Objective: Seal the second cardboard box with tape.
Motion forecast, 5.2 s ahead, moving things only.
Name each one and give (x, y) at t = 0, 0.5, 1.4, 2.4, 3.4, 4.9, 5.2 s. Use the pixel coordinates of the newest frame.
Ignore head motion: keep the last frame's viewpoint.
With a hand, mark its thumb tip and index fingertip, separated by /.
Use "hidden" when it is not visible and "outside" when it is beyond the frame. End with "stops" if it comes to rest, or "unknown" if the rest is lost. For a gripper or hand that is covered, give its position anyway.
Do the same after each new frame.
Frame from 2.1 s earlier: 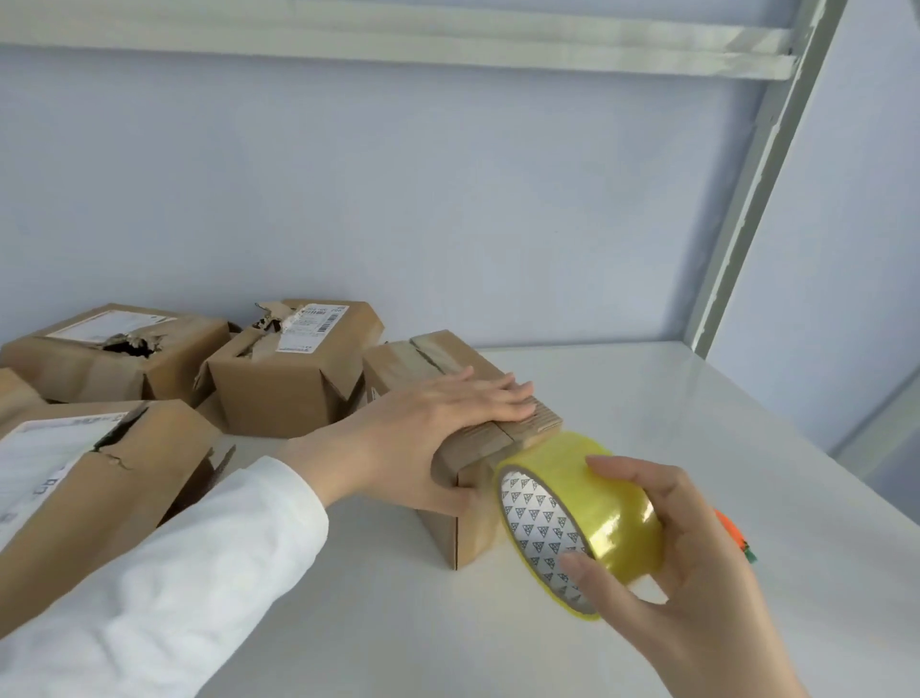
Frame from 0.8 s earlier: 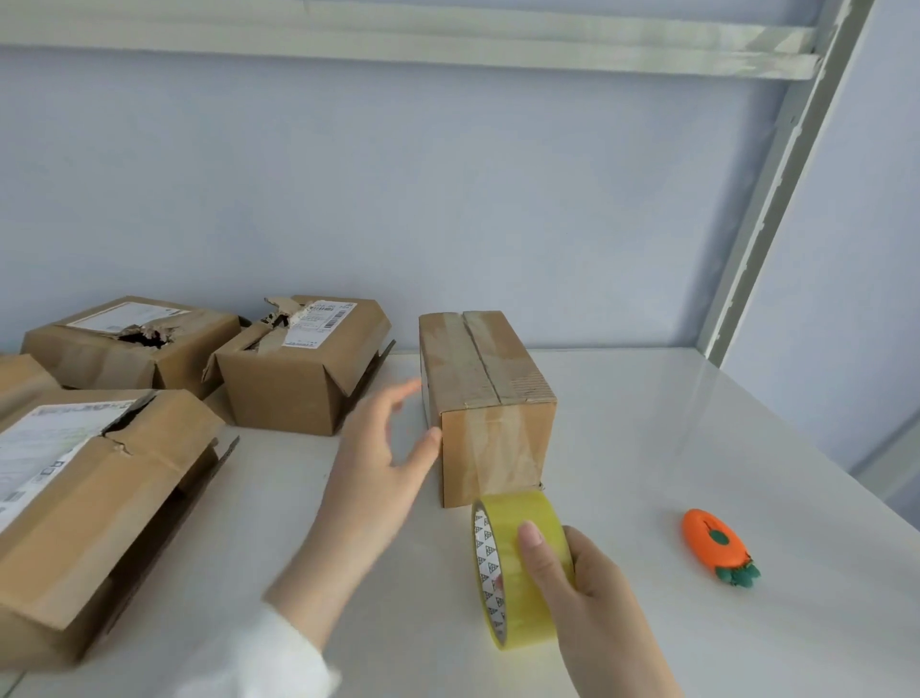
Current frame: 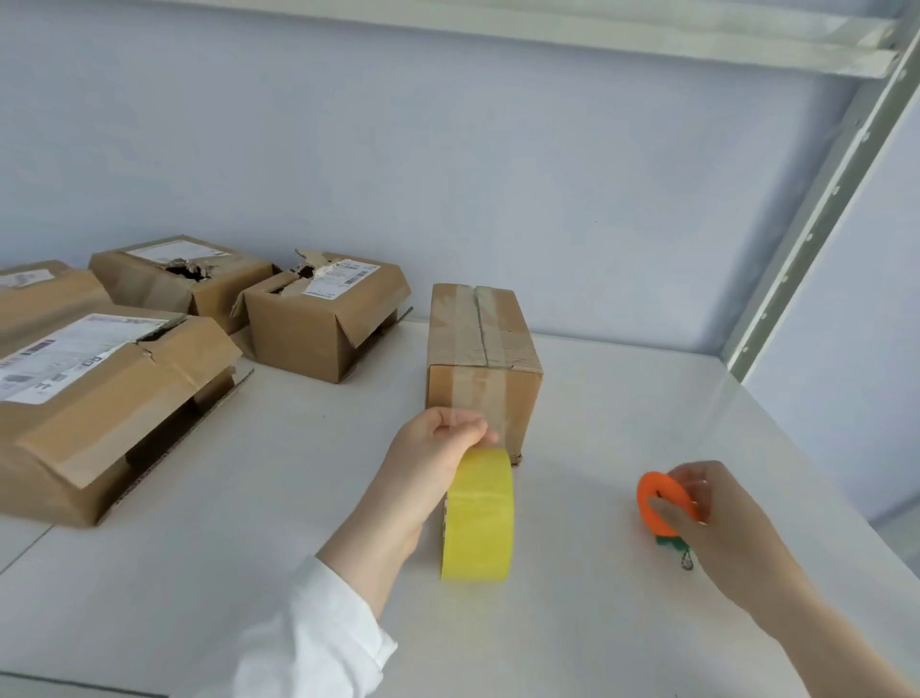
yellow tape roll: (477, 514) (487, 517) (485, 513) (471, 524) (441, 494) (239, 464) (239, 464)
orange carrot-shaped cutter: (667, 507) (509, 381) (512, 384) (506, 335) (439, 385) (266, 395) (266, 395)
left hand: (482, 417)/(488, 422) (467, 396)/(468, 409) (463, 400)/(463, 420) (469, 410)/(471, 429) (469, 463)/(428, 395) (479, 353)/(481, 311) unknown
right hand: (654, 499)/(663, 487) (485, 394)/(484, 372) (502, 402)/(492, 378) (461, 344)/(459, 320) (416, 391)/(412, 361) (476, 360)/(481, 319) (479, 370)/(473, 338)

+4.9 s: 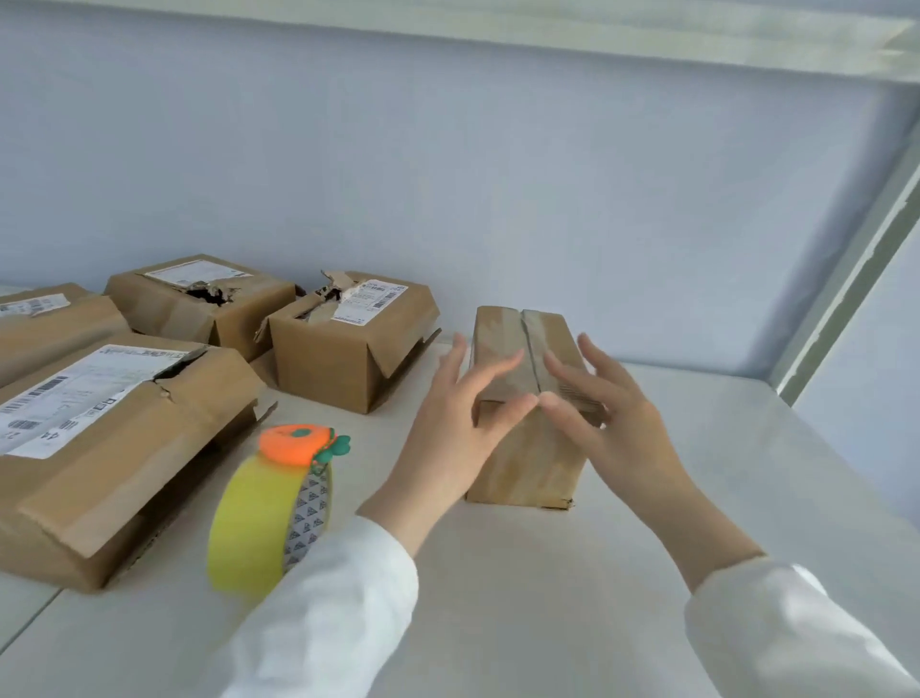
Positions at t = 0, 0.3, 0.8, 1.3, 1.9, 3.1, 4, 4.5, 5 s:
taped cardboard box with white label: (526, 403) (533, 408) (576, 461) (595, 514) (595, 514) (605, 514) (600, 561) (593, 545) (594, 501)
right hand: (536, 404)/(537, 354) (537, 413)/(525, 373) (686, 462)/(630, 425) (738, 469)/(665, 458) (792, 515)/(732, 488) (817, 485)/(717, 464) (734, 520)/(626, 479) unknown

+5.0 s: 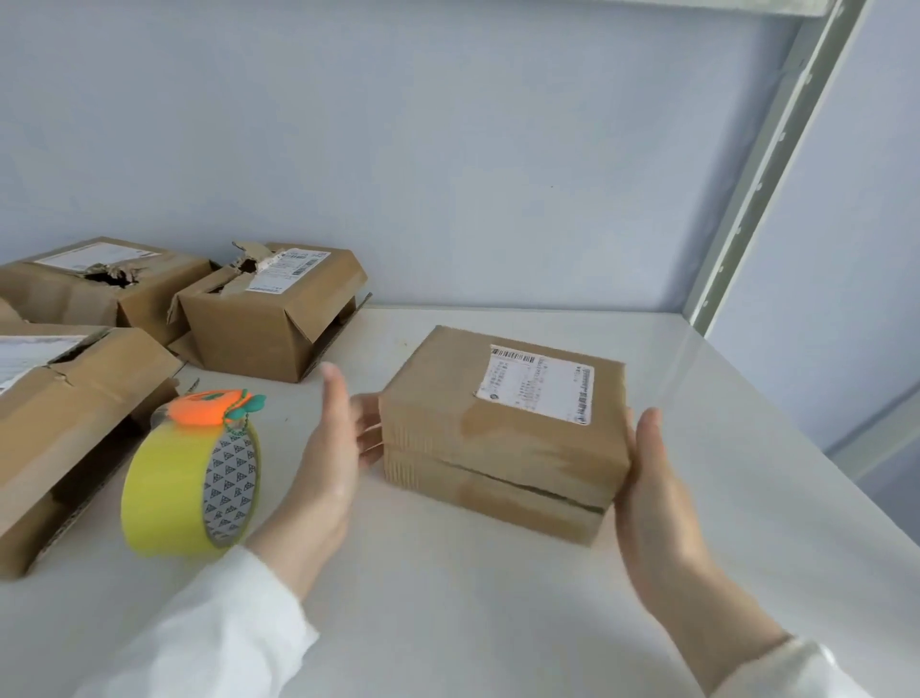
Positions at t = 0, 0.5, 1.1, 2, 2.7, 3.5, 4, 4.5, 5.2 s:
taped cardboard box with white label: (506, 429) (511, 429) (508, 452) (493, 454) (511, 465) (506, 497) (503, 483) (498, 464) (499, 456)
left hand: (327, 360)/(408, 385) (374, 354)/(436, 367) (432, 339)/(379, 309) (507, 403)/(511, 338) (414, 381)/(414, 447) (543, 476)/(528, 373) (452, 538)/(387, 366) (414, 390)/(410, 473) (357, 393)/(429, 380)
right hand: (642, 441)/(568, 450) (633, 378)/(567, 382) (591, 338)/(559, 378) (494, 419)/(496, 331) (588, 371)/(583, 439) (516, 436)/(518, 359) (591, 581)/(629, 393) (583, 372)/(578, 465) (641, 412)/(552, 424)

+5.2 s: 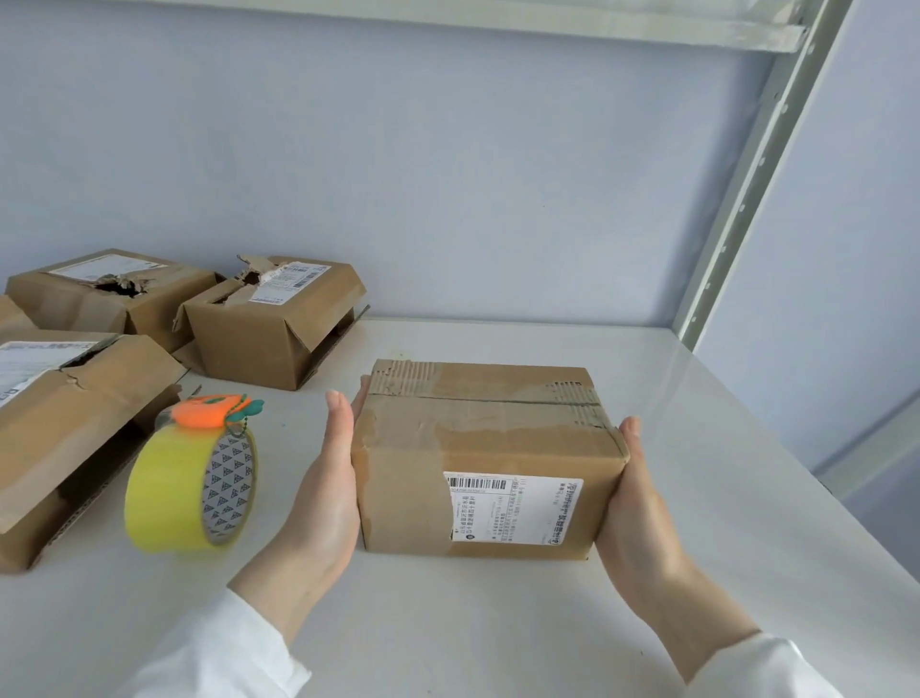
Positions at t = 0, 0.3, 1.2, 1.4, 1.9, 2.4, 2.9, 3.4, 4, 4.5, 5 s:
taped cardboard box with white label: (486, 461) (499, 462) outside hidden hidden hidden hidden hidden outside outside outside
left hand: (351, 397)/(421, 387) (419, 482)/(389, 369) outside/(407, 473) unknown
right hand: (618, 419)/(537, 430) (646, 418)/(551, 413) unknown

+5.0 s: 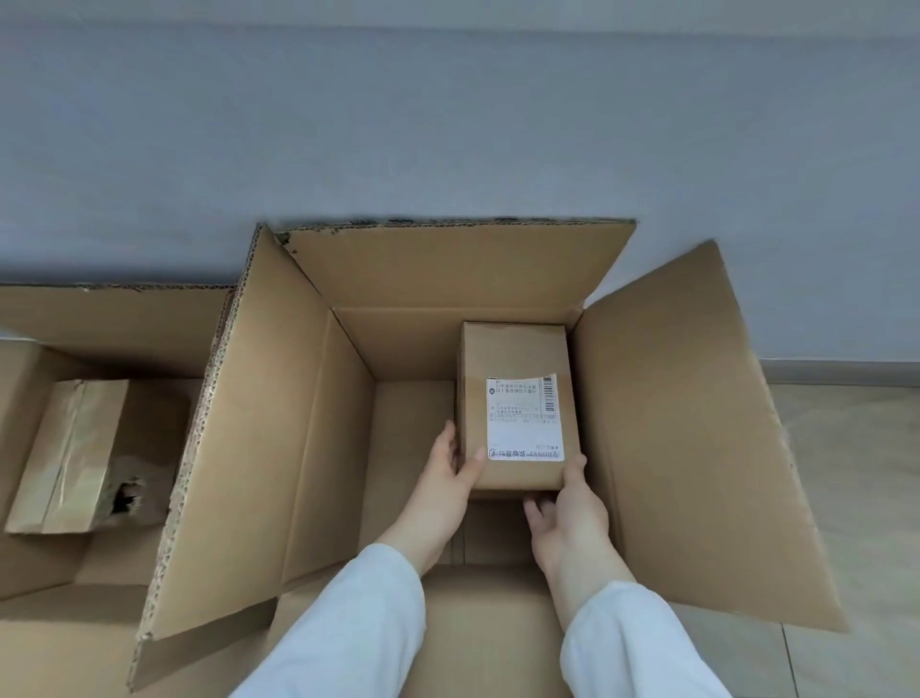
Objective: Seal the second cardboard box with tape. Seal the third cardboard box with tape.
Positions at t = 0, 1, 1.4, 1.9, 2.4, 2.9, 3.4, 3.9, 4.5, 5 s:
taped cardboard box with white label: (517, 410) (537, 423) (537, 423) (537, 423) hidden hidden hidden hidden hidden hidden

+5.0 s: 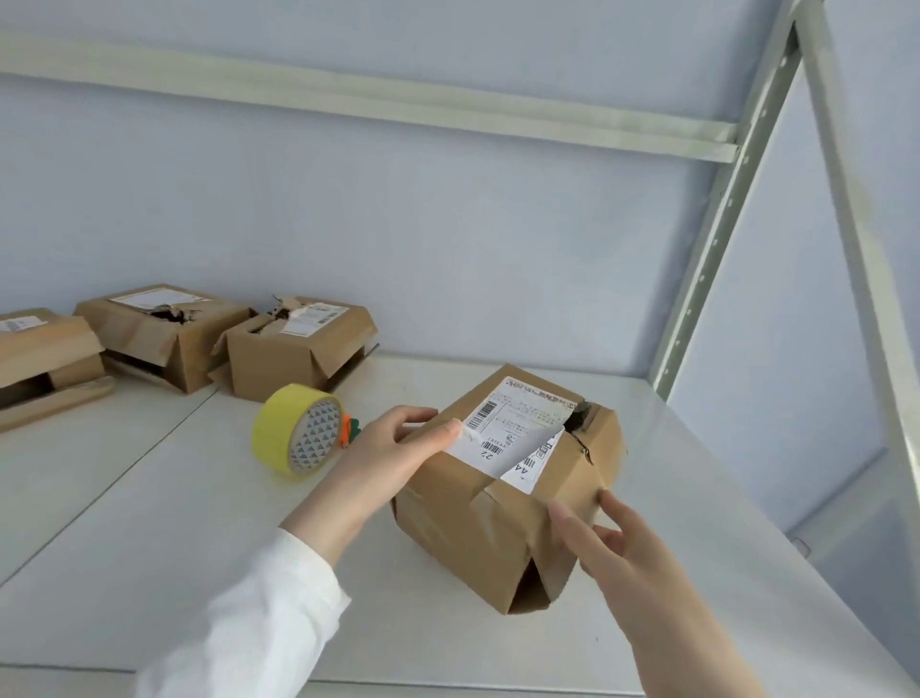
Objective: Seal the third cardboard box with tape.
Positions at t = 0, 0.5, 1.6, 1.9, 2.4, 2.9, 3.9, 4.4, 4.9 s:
torn cardboard box with peeling label: (506, 482) (512, 505) (472, 470) (454, 477) (458, 498) (457, 499) (476, 494) (469, 492) (468, 494)
left hand: (455, 420)/(446, 409) (464, 451)/(486, 436) (437, 498)/(457, 449) (394, 435)/(418, 428) (421, 411)/(392, 371) (426, 417)/(403, 371) (415, 398)/(394, 384) (420, 432)/(421, 436) (419, 432)/(426, 441)
right hand: (558, 494)/(598, 466) (609, 419)/(611, 405) (513, 439)/(525, 386) (510, 454)/(493, 442) (432, 435)/(494, 373) (428, 455)/(462, 409) (510, 426)/(482, 440) (518, 443)/(471, 456) (521, 440)/(467, 454)

